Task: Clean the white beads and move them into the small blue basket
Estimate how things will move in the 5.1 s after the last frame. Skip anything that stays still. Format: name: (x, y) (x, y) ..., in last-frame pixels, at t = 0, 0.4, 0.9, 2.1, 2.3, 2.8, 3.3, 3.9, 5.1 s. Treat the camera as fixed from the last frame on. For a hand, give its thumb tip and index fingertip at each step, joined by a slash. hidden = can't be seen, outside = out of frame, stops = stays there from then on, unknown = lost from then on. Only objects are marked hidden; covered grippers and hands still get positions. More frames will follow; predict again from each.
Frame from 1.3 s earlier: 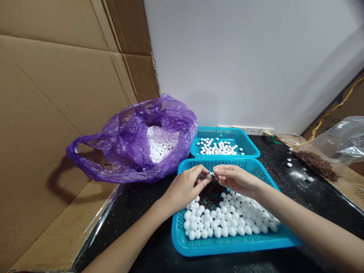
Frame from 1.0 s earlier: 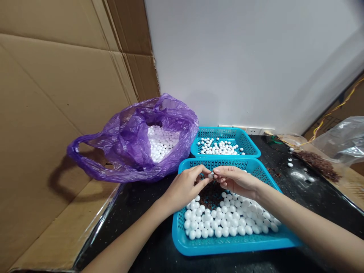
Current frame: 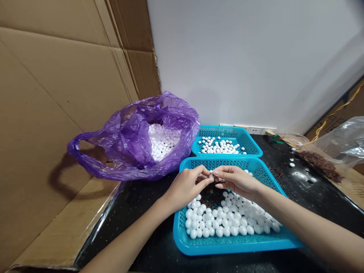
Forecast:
white bead: (211, 177) (211, 176) (211, 178) (216, 164) (218, 161) hidden hidden hidden hidden
left hand: (212, 180)/(213, 179) (212, 180)/(213, 179) (211, 179)/(213, 180) (211, 178)/(210, 172) (210, 178)/(210, 173) (210, 179)/(210, 174) (210, 187)/(212, 189) (204, 186)/(205, 191) (204, 204)/(207, 209)
right hand: (215, 173)/(214, 176) (214, 173)/(215, 174) (212, 175)/(215, 175) (218, 162)/(216, 164) (221, 160)/(218, 160) (231, 151)/(225, 148) (224, 186)/(216, 187) (216, 200)/(209, 198) (212, 188)/(210, 187)

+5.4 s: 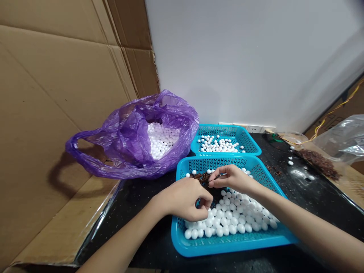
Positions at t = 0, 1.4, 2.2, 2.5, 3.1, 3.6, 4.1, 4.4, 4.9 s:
white bead: hidden (206, 204) (208, 176) (206, 166) (211, 166) (213, 169) (214, 171) stops
left hand: (203, 209)/(206, 215) (203, 209)/(211, 212) (212, 179)/(208, 174) (210, 167)/(206, 163) (211, 168)/(207, 163) (213, 169)/(207, 168) (214, 171)/(204, 171) (213, 172)/(201, 173) (213, 173)/(199, 175)
right hand: (209, 185)/(211, 184) (209, 178)/(208, 177) (214, 171)/(213, 175) (217, 166)/(213, 164) (219, 168)/(220, 170) (218, 169)/(219, 170) (219, 170)/(220, 172) (218, 171)/(220, 172) (216, 172)/(219, 172)

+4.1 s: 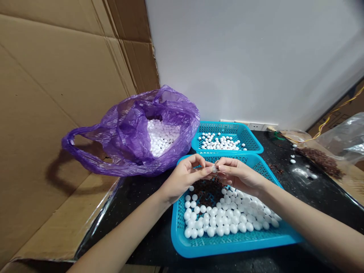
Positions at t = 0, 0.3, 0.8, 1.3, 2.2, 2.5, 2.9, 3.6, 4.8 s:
left hand: (215, 170)/(204, 169) (214, 170)/(202, 171) (214, 171)/(200, 173) (214, 173)/(200, 176) (214, 169)/(203, 171) (214, 171)/(200, 174) (214, 169)/(209, 167) (207, 175)/(213, 179) (206, 185)/(205, 185)
right hand: (220, 169)/(221, 170) (219, 170)/(221, 170) (217, 171)/(220, 170) (217, 173)/(219, 170) (216, 169)/(217, 163) (216, 170)/(222, 167) (216, 167)/(217, 163) (229, 150)/(233, 152) (218, 181)/(223, 182)

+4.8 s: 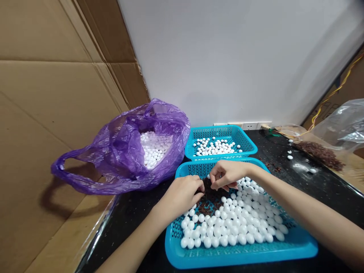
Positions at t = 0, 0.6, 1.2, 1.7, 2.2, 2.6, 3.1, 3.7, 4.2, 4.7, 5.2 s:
left hand: (202, 194)/(202, 194) (203, 190)/(202, 192) (206, 189)/(208, 190) (206, 189)/(210, 188) (206, 188)/(212, 185) (206, 189)/(214, 185) (201, 190)/(208, 192) (208, 202)/(208, 198) (208, 191)/(209, 194) (212, 194)/(214, 196) (211, 191)/(214, 192)
right hand: (214, 189)/(218, 190) (230, 208)/(226, 201) (220, 192)/(215, 186) (220, 190)/(213, 181) (220, 190)/(213, 181) (220, 190)/(213, 182) (221, 191)/(215, 184) (219, 192)/(215, 185) (220, 193)/(215, 185) (221, 188)/(214, 183) (220, 182)/(213, 179)

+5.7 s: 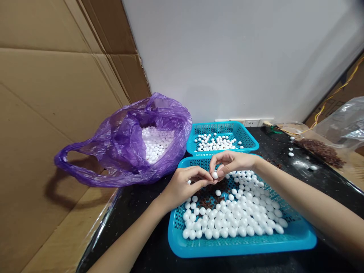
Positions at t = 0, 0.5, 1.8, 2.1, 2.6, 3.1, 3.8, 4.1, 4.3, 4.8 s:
white bead: (215, 175) (215, 176) (214, 169) (212, 168) (211, 166) (211, 166) (210, 166) (209, 166) stops
left hand: (210, 181)/(212, 182) (211, 181)/(211, 180) (207, 176)/(208, 177) (207, 174)/(207, 175) (206, 174)/(206, 175) (206, 172)/(207, 173) (205, 171)/(206, 173) (204, 171)/(205, 173) stops
right hand: (219, 177)/(213, 174) (219, 177)/(214, 174) (217, 171)/(212, 169) (216, 170)/(211, 168) (215, 167)/(210, 166) (214, 168)/(210, 166) (213, 168)/(208, 167) (212, 167)/(207, 166) stops

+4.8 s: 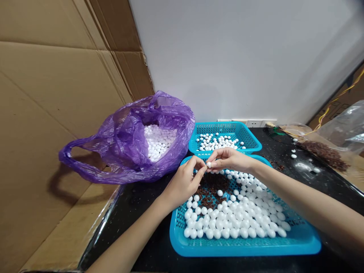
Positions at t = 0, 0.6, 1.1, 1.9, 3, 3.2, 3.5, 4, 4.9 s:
white bead: (209, 165) (210, 163) (214, 145) hidden hidden hidden hidden hidden hidden
white bead: (220, 193) (220, 193) (220, 193) (220, 193) (207, 172) (207, 172) (207, 172) (207, 172) (205, 168)
left hand: (207, 168)/(206, 170) (206, 167)/(205, 167) (206, 169)/(205, 171) (210, 189)/(210, 193) (208, 174)/(207, 176) (208, 174)/(207, 176) (207, 174)/(208, 175) (207, 174)/(208, 175) (205, 170)/(206, 170)
right hand: (212, 166)/(209, 164) (213, 165)/(209, 164) (217, 149)/(216, 145) (218, 190)/(216, 189) (215, 197)/(211, 192) (213, 194)/(211, 193) (214, 195)/(210, 193) (211, 192)/(209, 193) (209, 185)/(209, 186)

